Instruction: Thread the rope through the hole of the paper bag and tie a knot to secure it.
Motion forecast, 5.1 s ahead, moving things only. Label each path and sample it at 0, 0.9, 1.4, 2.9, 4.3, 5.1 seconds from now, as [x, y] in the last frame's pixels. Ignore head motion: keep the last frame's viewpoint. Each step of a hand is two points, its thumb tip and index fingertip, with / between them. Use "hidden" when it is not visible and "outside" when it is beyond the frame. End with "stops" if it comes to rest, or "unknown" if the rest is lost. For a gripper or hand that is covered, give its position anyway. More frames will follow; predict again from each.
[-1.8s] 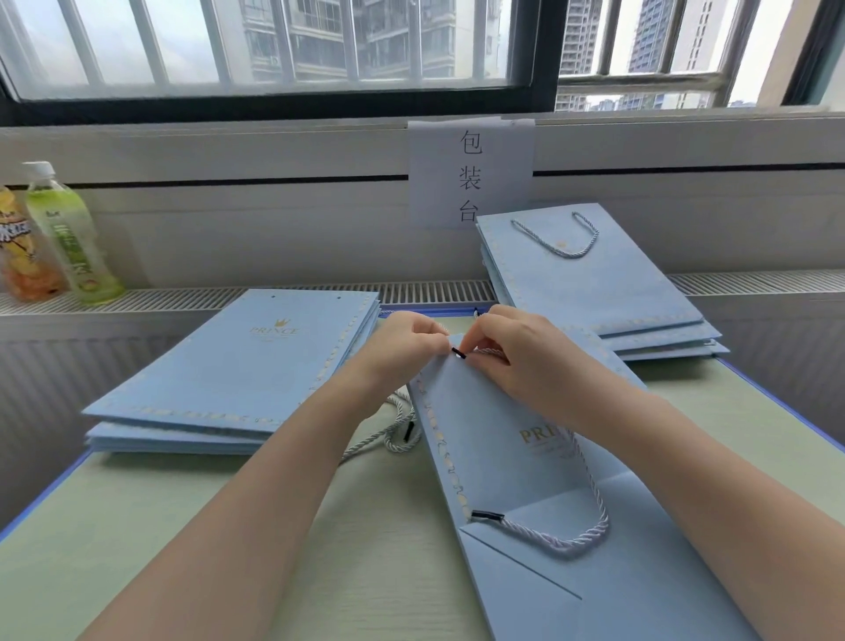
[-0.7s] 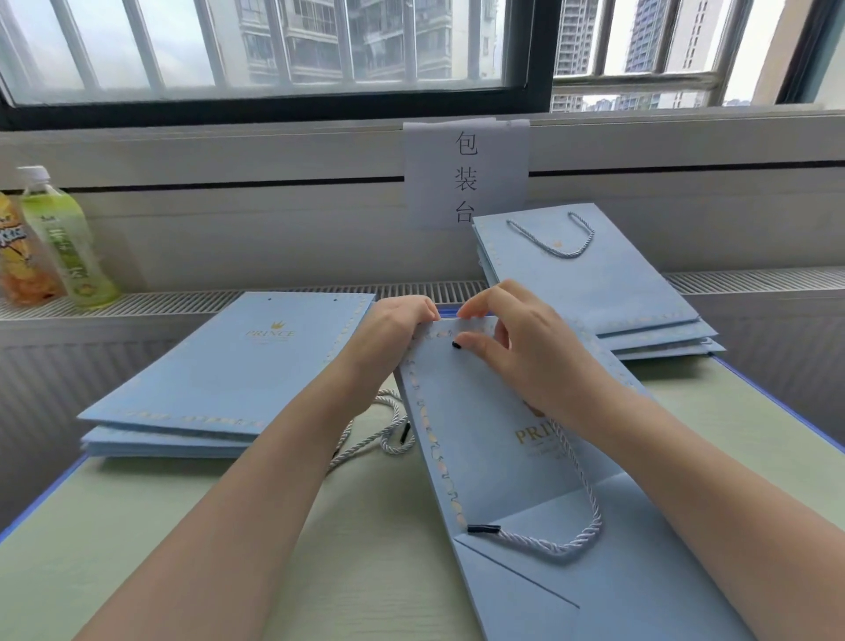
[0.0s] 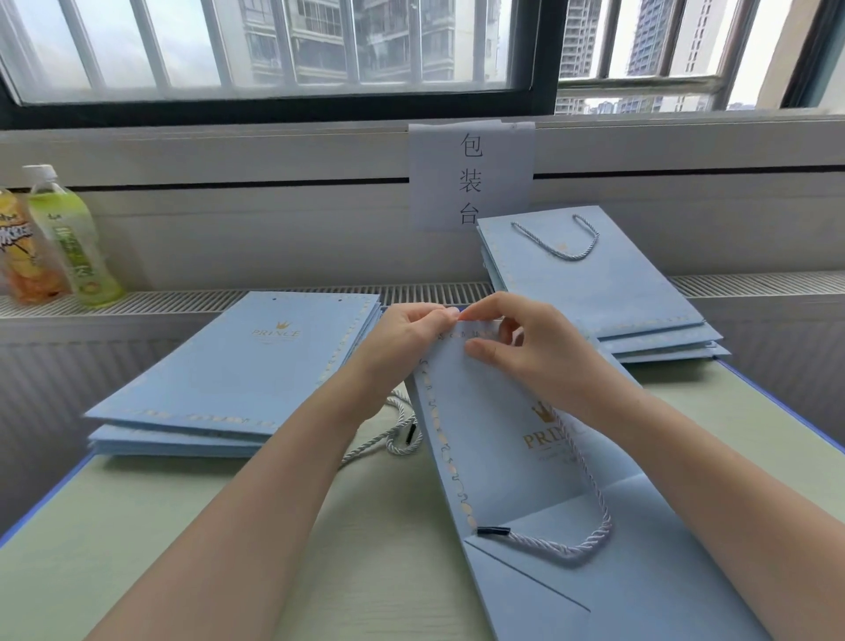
light blue paper bag: [565, 482] [582, 496] [570, 495] [556, 523] stops
twisted rope with black tips: [598, 492] [580, 503] [519, 426] [524, 429] [519, 437] [517, 434]
left hand: [456, 308]/[474, 334] [433, 331]/[416, 352] [450, 365]/[473, 355] [479, 360]/[467, 370] [467, 355]/[473, 358] [466, 354]/[474, 359]
right hand: [463, 341]/[456, 319] [480, 557]/[486, 508] [487, 350]/[492, 363] [482, 356]/[482, 356] [486, 350]/[474, 358] [491, 350]/[486, 353]

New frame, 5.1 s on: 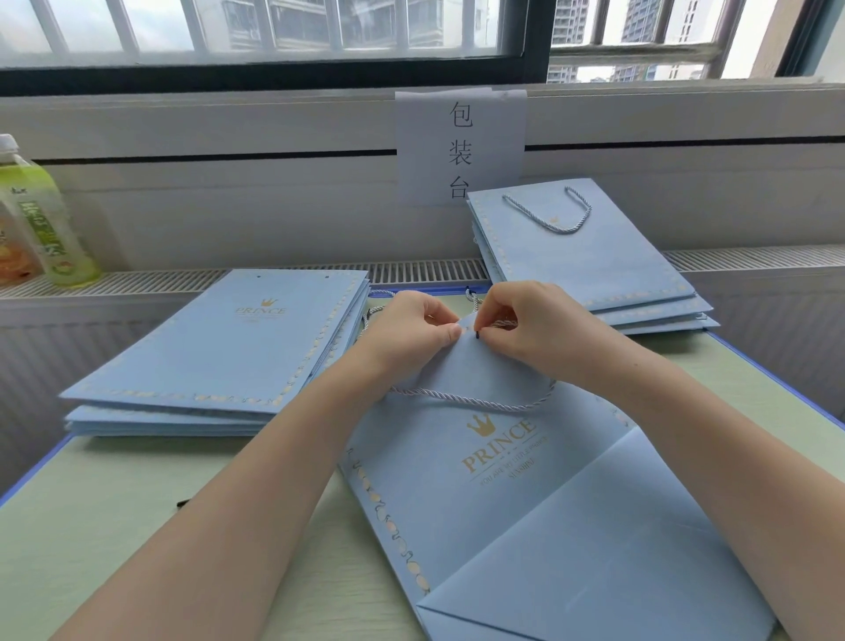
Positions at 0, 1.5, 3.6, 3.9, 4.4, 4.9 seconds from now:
light blue paper bag: [552, 489] [563, 469] [461, 155] [481, 209] [538, 183] [578, 233]
twisted rope with black tips: [508, 407] [515, 345] hidden hidden hidden hidden
left hand: [457, 328]/[465, 332] [470, 303]/[436, 340] [382, 216]/[415, 205] [371, 238]/[400, 242] [429, 257]/[441, 274] [419, 345]/[413, 333]
right hand: [482, 324]/[477, 327] [524, 256]/[531, 259] [514, 257]/[506, 240] [568, 227]/[546, 229] [527, 251]/[513, 256] [604, 274]/[592, 301]

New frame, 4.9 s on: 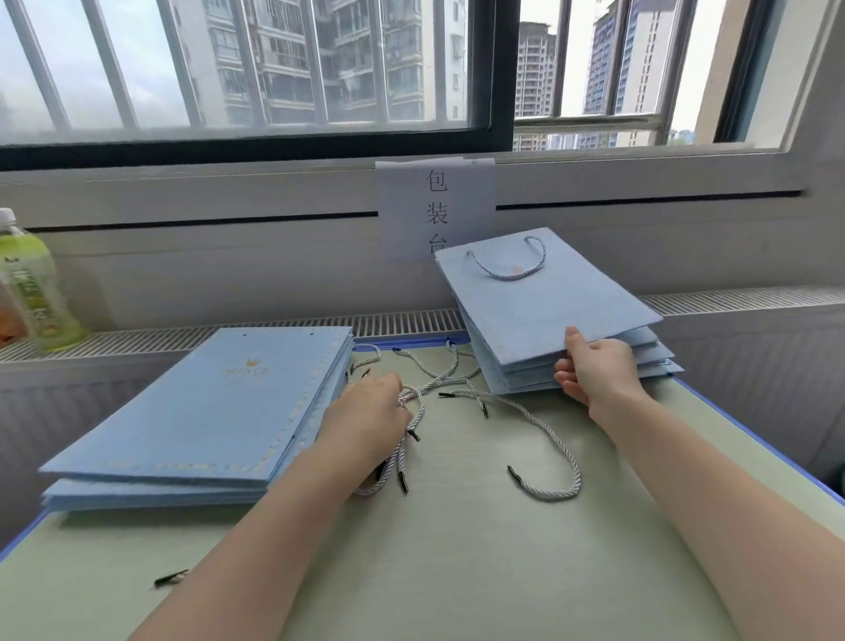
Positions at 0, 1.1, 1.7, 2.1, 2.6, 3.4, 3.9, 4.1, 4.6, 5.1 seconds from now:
light blue paper bag: [218, 400] [218, 400] [213, 404] [214, 409] [318, 397] [469, 426] [543, 523] stops
twisted rope with black tips: [412, 403] [423, 371] [480, 407] [463, 411] [460, 414] [466, 358] [470, 324] [458, 340] [452, 351] [455, 348]
left hand: [400, 400]/[394, 388] [422, 350]/[428, 333] [326, 398]/[303, 379] [306, 385]/[305, 390] [402, 349]/[396, 352] [347, 330]/[327, 318] [408, 365]/[396, 376] [458, 345]/[454, 338] [427, 354]/[431, 347] [410, 370]/[397, 370]
right hand: [571, 327]/[562, 353] [457, 369]/[456, 356] [472, 323]/[447, 337] [456, 378]/[427, 363] [435, 350]/[408, 383] [520, 322]/[537, 350] [491, 316]/[471, 312] [471, 333]/[451, 335] [487, 338]/[471, 339] [464, 373]/[448, 379]

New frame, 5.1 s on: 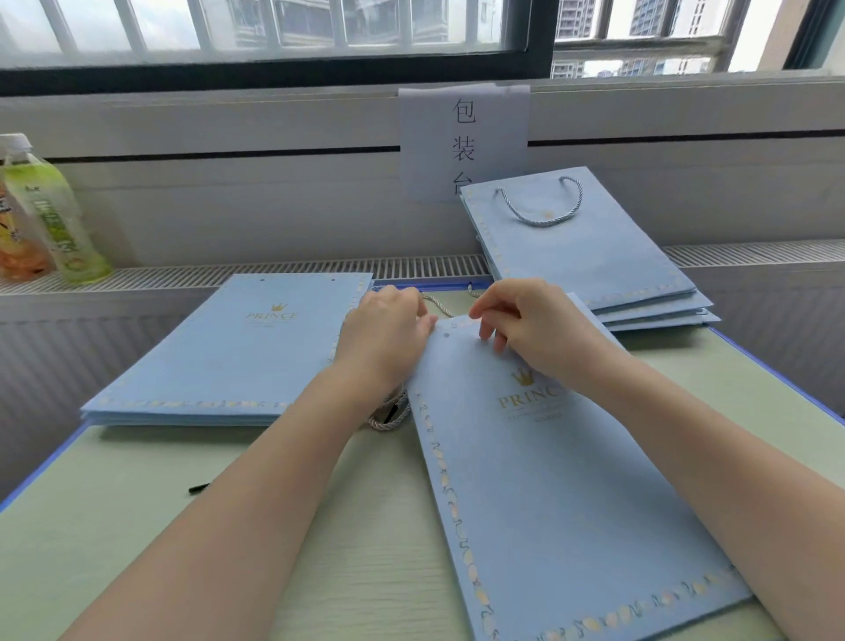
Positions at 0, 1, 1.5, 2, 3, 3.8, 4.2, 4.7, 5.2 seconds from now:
light blue paper bag: [561, 460] [565, 456] [563, 453] [566, 459] [567, 464] [544, 481] [548, 484] [542, 489] [540, 491]
twisted rope with black tips: [482, 284] [492, 275] [478, 290] [479, 295] [487, 268] [502, 292] [503, 288] [508, 282] [492, 385]
left hand: [433, 307]/[420, 308] [451, 263]/[451, 284] [446, 255]/[457, 280] [430, 229]/[440, 297] [459, 287]/[449, 302] [448, 304]/[439, 316] [472, 324]/[436, 336] [468, 342]/[431, 350] [456, 326]/[438, 334]
right hand: [490, 311]/[472, 317] [486, 272]/[472, 272] [457, 291]/[459, 285] [451, 300]/[458, 276] [507, 240]/[498, 238] [545, 251]/[530, 244] [548, 240]/[527, 243] [571, 207]/[555, 215] [475, 324]/[467, 320]

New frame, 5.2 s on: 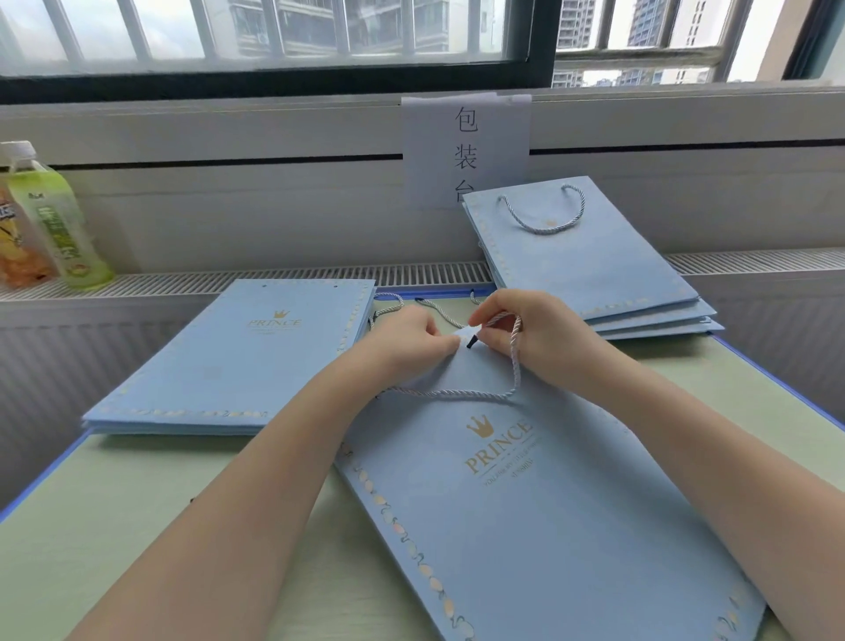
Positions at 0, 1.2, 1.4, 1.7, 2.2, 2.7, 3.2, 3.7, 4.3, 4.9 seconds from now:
light blue paper bag: [544, 502] [536, 505] [535, 508] [535, 506] [511, 443] [499, 326] [500, 316] [487, 357] [449, 453] [457, 474]
twisted rope with black tips: [495, 394] [487, 426] [484, 429] [473, 407] [484, 368] [438, 282] [496, 194] hidden hidden hidden
twisted rope with black tips: hidden hidden hidden hidden hidden hidden hidden hidden [551, 378] [542, 310]
left hand: [459, 334]/[441, 342] [436, 360]/[464, 350] [426, 365]/[452, 362] [442, 334]/[437, 357] [401, 270]/[390, 296] [386, 269]/[341, 252] [486, 263]/[463, 250] [322, 237]/[357, 255] [405, 319]/[373, 304] [400, 284]/[371, 312]
right hand: [478, 332]/[470, 328] [459, 335]/[456, 331] [458, 334]/[452, 331] [466, 320]/[464, 323] [523, 266]/[500, 276] [544, 254]/[536, 274] unknown

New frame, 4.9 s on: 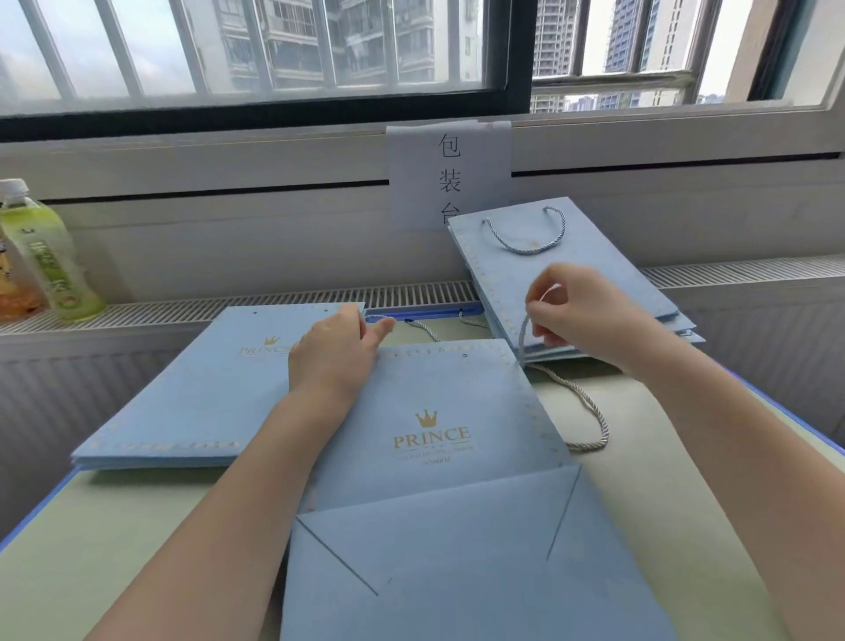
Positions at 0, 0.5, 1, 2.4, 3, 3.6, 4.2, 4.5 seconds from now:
light blue paper bag: [449, 496] [486, 535] [517, 556] [521, 522] [523, 523] [522, 529] [528, 526] [519, 520]
twisted rope with black tips: [526, 330] [493, 325] [452, 369] [450, 353] [447, 366] [462, 357] stops
left hand: [387, 309]/[360, 337] [465, 372]/[450, 374] [424, 398]/[403, 398] [431, 344]/[432, 361] [433, 341]/[435, 355] [442, 315]/[442, 354] [441, 352]/[445, 363] [445, 346]/[440, 360]
right hand: [537, 306]/[529, 307] [474, 297]/[464, 312] [437, 371]/[436, 371] [440, 349]/[436, 354] [432, 360]/[429, 365] [430, 359]/[446, 341] [440, 362]/[441, 342] [434, 364]/[456, 363]

